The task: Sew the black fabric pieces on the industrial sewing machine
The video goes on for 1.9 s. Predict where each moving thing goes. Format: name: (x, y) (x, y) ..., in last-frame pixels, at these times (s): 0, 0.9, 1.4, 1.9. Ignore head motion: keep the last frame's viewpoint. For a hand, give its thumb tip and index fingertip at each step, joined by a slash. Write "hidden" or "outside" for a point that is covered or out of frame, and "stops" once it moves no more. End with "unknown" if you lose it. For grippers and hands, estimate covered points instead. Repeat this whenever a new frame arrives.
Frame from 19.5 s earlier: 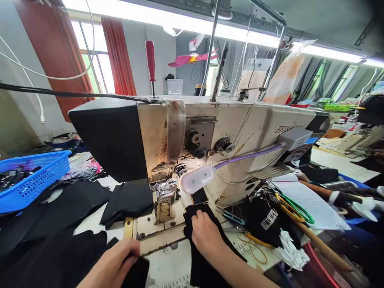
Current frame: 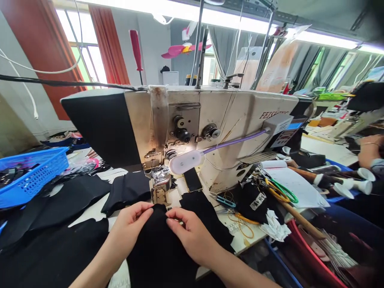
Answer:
black fabric panel: (157, 248) (157, 241) (158, 236) (155, 224)
small black fabric piece: (163, 244) (163, 238) (163, 234) (159, 221)
left hand: (156, 207)/(157, 207) (157, 210)/(155, 210) (159, 205)/(155, 211) (158, 195)/(155, 205)
right hand: (167, 219)/(164, 224) (168, 222)/(169, 224) (171, 217)/(172, 224) (167, 210)/(170, 217)

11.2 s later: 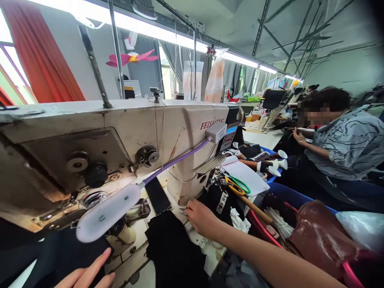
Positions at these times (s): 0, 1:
right hand: (192, 217)/(190, 218) (125, 212)/(129, 212)

